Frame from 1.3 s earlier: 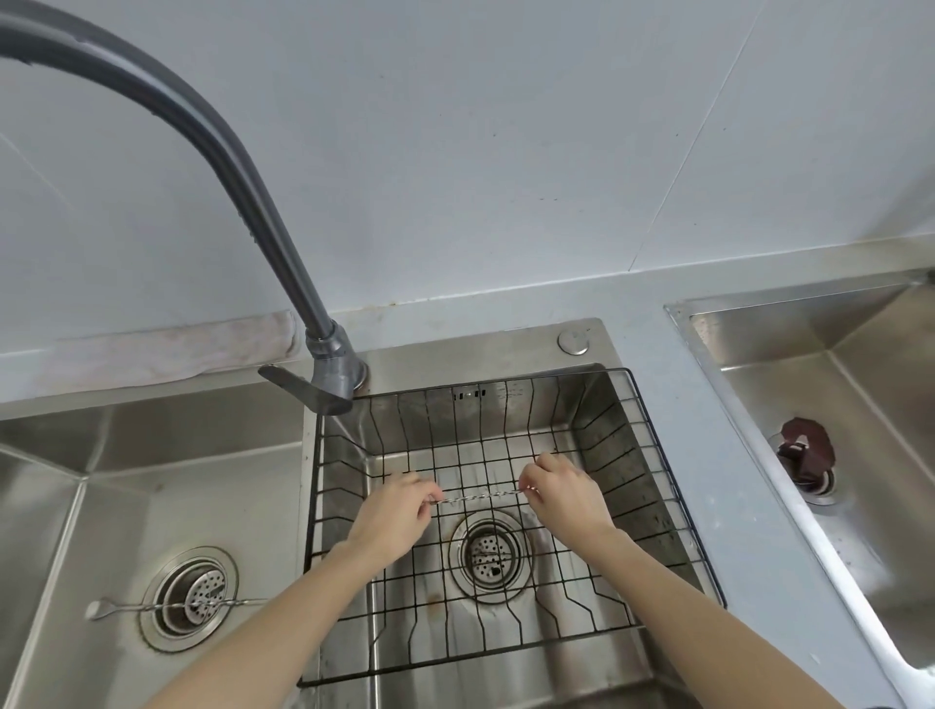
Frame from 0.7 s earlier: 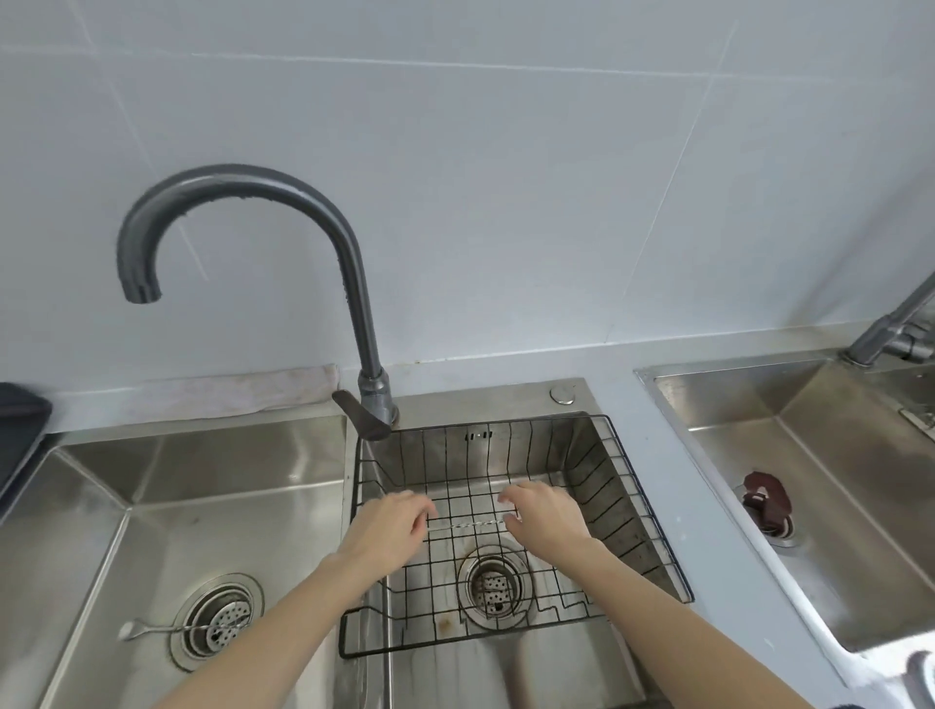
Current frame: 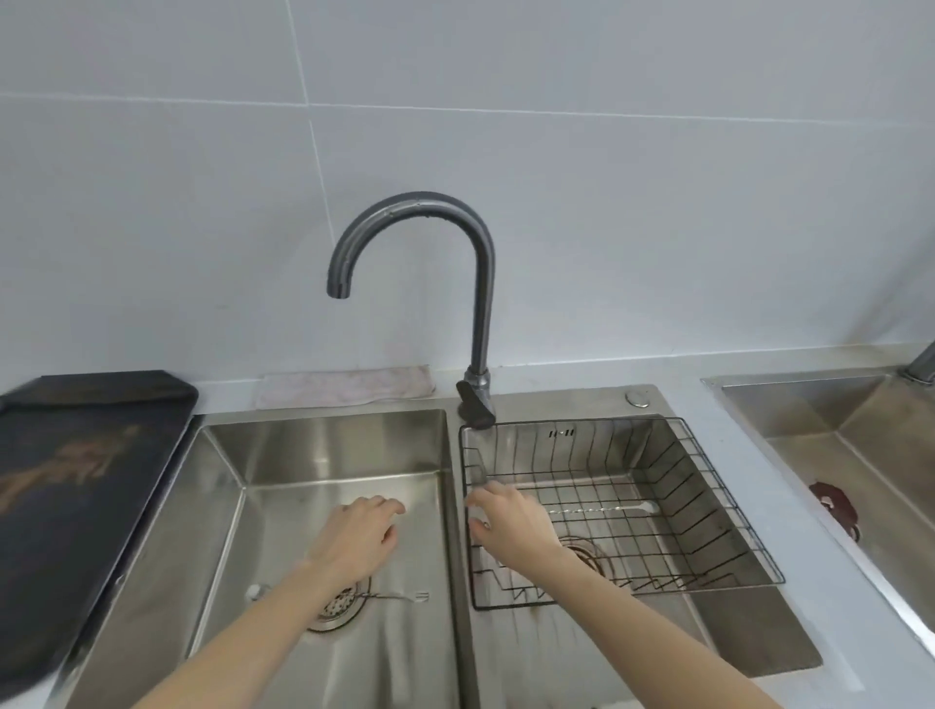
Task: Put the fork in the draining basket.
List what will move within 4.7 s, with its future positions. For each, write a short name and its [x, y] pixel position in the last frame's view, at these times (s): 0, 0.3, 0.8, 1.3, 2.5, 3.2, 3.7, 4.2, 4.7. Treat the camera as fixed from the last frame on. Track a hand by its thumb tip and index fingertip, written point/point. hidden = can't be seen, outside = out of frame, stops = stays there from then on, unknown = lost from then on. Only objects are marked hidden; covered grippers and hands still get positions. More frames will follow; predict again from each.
twisted metal fork with spoon end: [343, 595] [343, 595] [343, 595] [333, 582] [321, 521] [468, 498] [595, 493] [604, 522] [601, 537]
left hand: [394, 515]/[407, 494] [323, 552]/[328, 520] [293, 576]/[302, 557] [311, 584]/[323, 568] [308, 510]/[320, 508] [448, 487]/[453, 483] [565, 484]/[569, 479] [567, 515]/[570, 517] [565, 532]/[568, 534]
right hand: [473, 503]/[466, 489] [388, 535]/[385, 516] [376, 562]/[372, 554] [375, 612]/[372, 591] [373, 580]/[365, 551] [518, 504]/[518, 502] [631, 480]/[623, 480] [631, 517]/[623, 518] [630, 531]/[623, 532]

